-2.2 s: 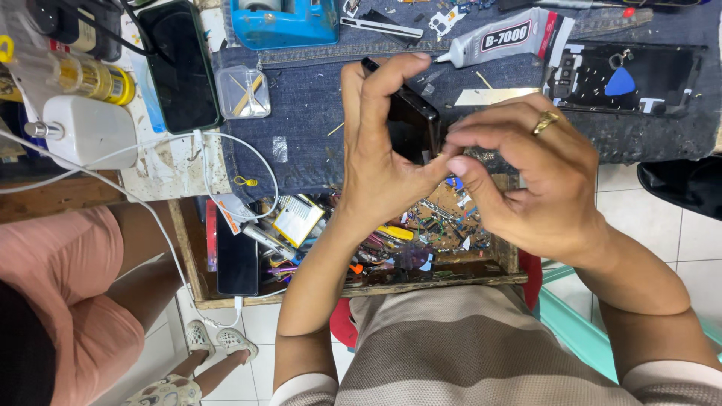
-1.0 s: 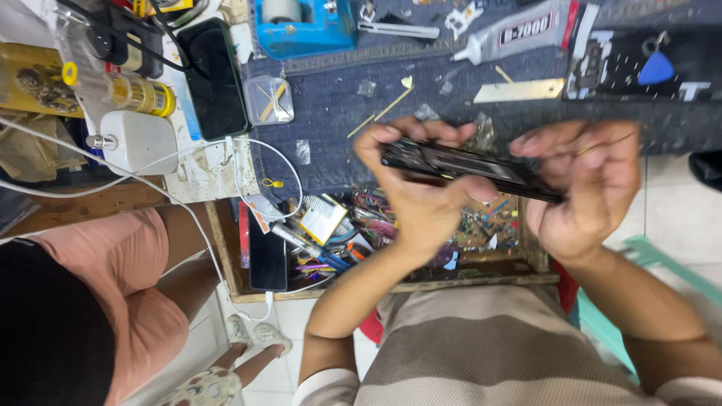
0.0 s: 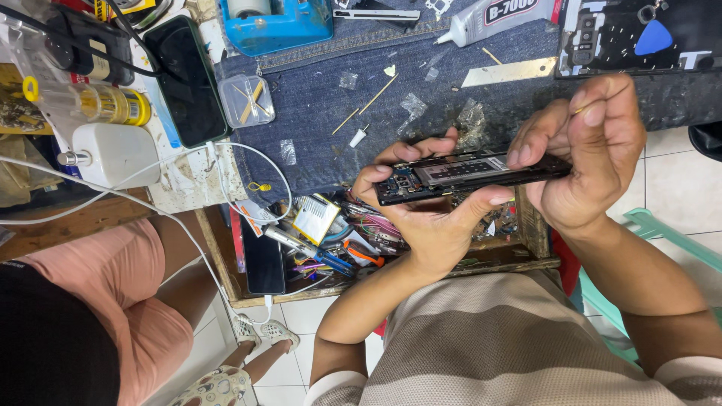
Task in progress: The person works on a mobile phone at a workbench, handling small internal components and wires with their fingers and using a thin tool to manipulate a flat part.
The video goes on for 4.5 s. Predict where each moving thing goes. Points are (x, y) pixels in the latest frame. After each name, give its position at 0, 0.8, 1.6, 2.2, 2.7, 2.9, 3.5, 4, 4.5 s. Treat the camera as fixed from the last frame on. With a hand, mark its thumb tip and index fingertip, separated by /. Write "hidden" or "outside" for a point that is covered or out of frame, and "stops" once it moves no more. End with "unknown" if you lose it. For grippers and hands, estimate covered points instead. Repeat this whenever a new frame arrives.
black smartphone with back cover removed: (472, 176) (361, 81) (337, 103) stops
flat metal cutter blade: (510, 72) (510, 72) (510, 72) (510, 72) (510, 72) (510, 72) (551, 97) (472, 158) hidden
short wooden toothpick sliver: (583, 108) hidden (475, 167) (467, 180) (463, 187) (458, 183) (444, 175) hidden hidden
left hand: (501, 205)/(398, 171) (375, 133)/(376, 1) (471, 183)/(464, 166) (462, 187)/(458, 180) (459, 193)/(457, 183) (453, 187)/(448, 184) (438, 178)/(421, 174) (447, 172)/(435, 157) (450, 226)/(440, 185)
right hand: (598, 109)/(577, 115) (517, 132)/(522, 134) (488, 165)/(482, 169) (482, 175)/(478, 175) (470, 184)/(474, 178) (488, 166)/(480, 156) (534, 104)/(547, 101) (477, 164)/(489, 154) (475, 231)/(460, 214)

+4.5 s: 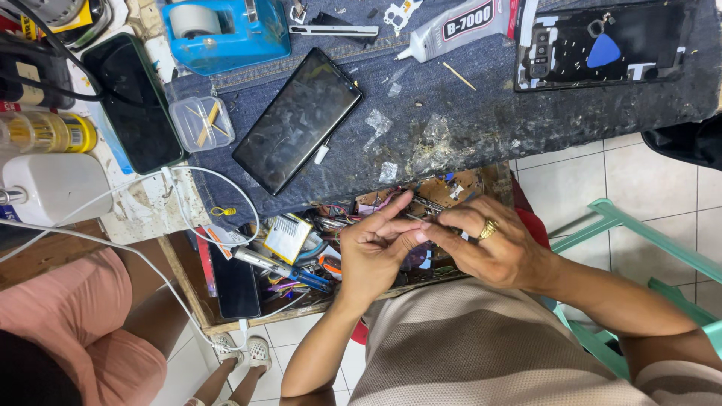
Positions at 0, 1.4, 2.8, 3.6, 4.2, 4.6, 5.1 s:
flat metal cutter blade: hidden (439, 196) (426, 217) (421, 221) (424, 220) (417, 220) (413, 214)
left hand: (424, 235)/(411, 193) (408, 211)/(397, 217) (415, 225)/(391, 207) (413, 222)/(388, 200) (411, 223)/(389, 198) (414, 226)/(390, 203) (415, 218)/(389, 200)
right hand: (448, 240)/(431, 226) (439, 212)/(459, 182) (435, 218)/(442, 215) (430, 218)/(436, 214) (427, 219)/(438, 216) (433, 215)/(437, 214) (432, 206)/(437, 207)

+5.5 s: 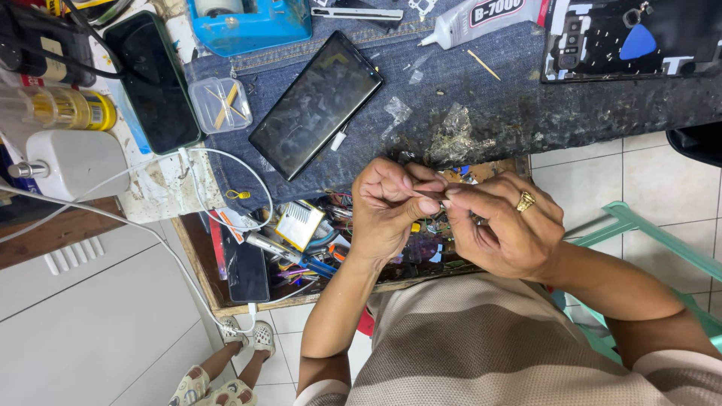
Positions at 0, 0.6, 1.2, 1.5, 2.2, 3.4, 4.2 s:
flat metal cutter blade: (439, 196) (443, 198) (441, 201) (440, 204) (456, 173) (461, 167) (459, 177)
left hand: (434, 204)/(410, 186) (436, 207)/(410, 188) (434, 209)/(408, 190) (434, 210)/(408, 191) (432, 195)/(417, 179) (419, 195)/(427, 194) (441, 202)/(433, 194)
right hand: (453, 192)/(460, 190) (460, 191)/(466, 189) (457, 195)/(464, 193) (455, 200)/(462, 197) (455, 186)/(454, 181) (453, 194)/(464, 184) (462, 193)/(476, 181)

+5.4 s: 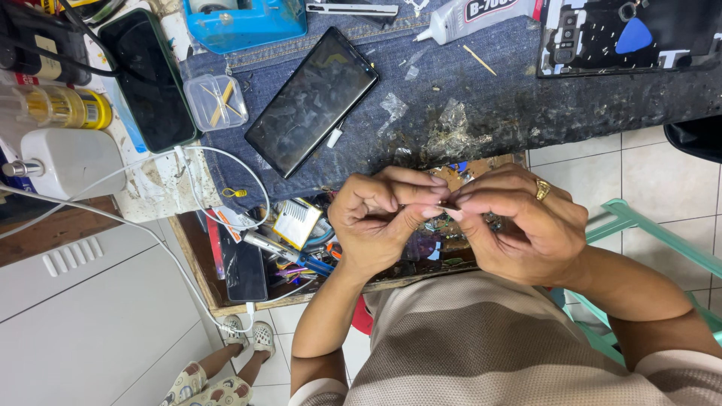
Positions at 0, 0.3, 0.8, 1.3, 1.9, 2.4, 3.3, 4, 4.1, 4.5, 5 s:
flat metal cutter blade: (450, 206) (449, 210) (448, 215) (453, 210) (449, 205) (459, 201) hidden (457, 81) stops
short wooden toothpick sliver: (444, 203) (443, 205) (441, 209) hidden hidden (445, 198) hidden (436, 177) (432, 188) (442, 200) (440, 202)
left hand: (428, 206)/(391, 202) (428, 208)/(391, 202) (432, 205)/(394, 201) (432, 208)/(396, 204) (433, 207)/(396, 206) (433, 200)/(393, 201) (432, 191)/(398, 199) (425, 190)/(389, 195) (425, 195)/(393, 198) (430, 209)/(396, 203) (425, 208)/(395, 195)
right hand: (448, 207)/(469, 198) (452, 209)/(468, 204) (456, 210)/(468, 207) (462, 209)/(471, 204) (461, 205)/(470, 198) (456, 199)/(473, 192) (469, 183)/(472, 176) (458, 165)/(452, 154) (442, 188)/(439, 180) (445, 192)/(452, 186) (442, 196)/(453, 190)

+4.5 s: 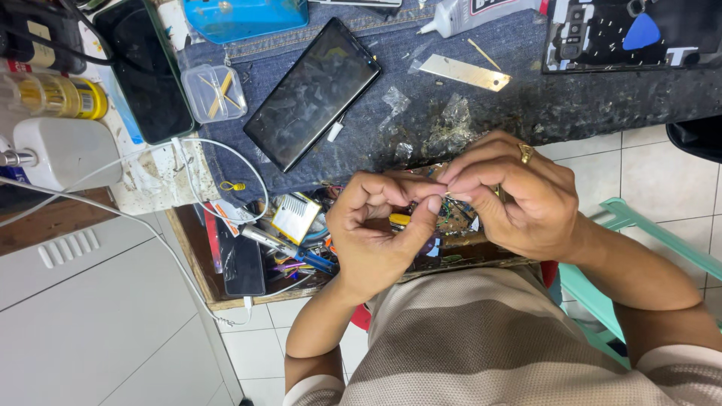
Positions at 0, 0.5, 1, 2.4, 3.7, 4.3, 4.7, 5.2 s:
flat metal cutter blade: (465, 72) (465, 72) (465, 72) (459, 75) hidden hidden (463, 103) (463, 103)
short wooden toothpick sliver: (447, 195) (445, 197) (443, 199) (421, 177) (430, 181) (456, 200) (451, 201) (446, 207)
left hand: (435, 204)/(400, 198) (429, 203)/(400, 190) (432, 207)/(398, 186) (413, 184)/(380, 169) (424, 190)/(384, 174) (443, 214)/(391, 205) (441, 212)/(384, 204) (432, 212)/(410, 191)
right hand: (450, 187)/(458, 181) (446, 191)/(458, 185) (444, 194)/(454, 184) (476, 87)/(483, 74) (460, 161)/(467, 151) (468, 188)/(464, 186) (458, 185)/(464, 167) (455, 201)/(464, 197)

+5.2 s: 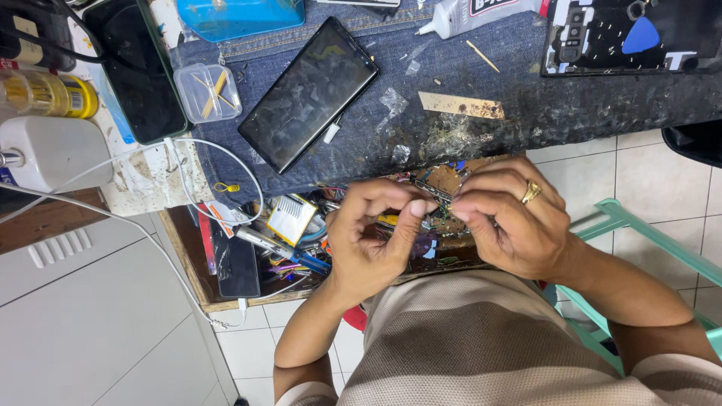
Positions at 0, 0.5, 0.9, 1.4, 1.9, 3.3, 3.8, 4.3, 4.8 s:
flat metal cutter blade: (461, 105) (461, 105) (461, 105) (461, 105) (461, 105) (461, 105) (453, 103) (470, 160) (461, 163)
short wooden toothpick sliver: (444, 208) (450, 223) (450, 223) hidden hidden (435, 211) (425, 198) (430, 186) (434, 182)
left hand: (430, 213)/(408, 192) (446, 220)/(442, 212) (444, 218)/(440, 214) (450, 218)/(444, 212) (448, 269)/(449, 262) (432, 218)/(430, 215) (425, 203)/(412, 206) (427, 193)/(396, 179) (430, 191)/(398, 181)
right hand: (454, 202)/(462, 198) (455, 210)/(462, 208) (449, 217)/(459, 208) (455, 216)/(466, 208) (457, 274)/(462, 260) (451, 194)/(453, 182) (474, 115)/(476, 104) (471, 183)/(480, 165) (463, 178)/(466, 155)

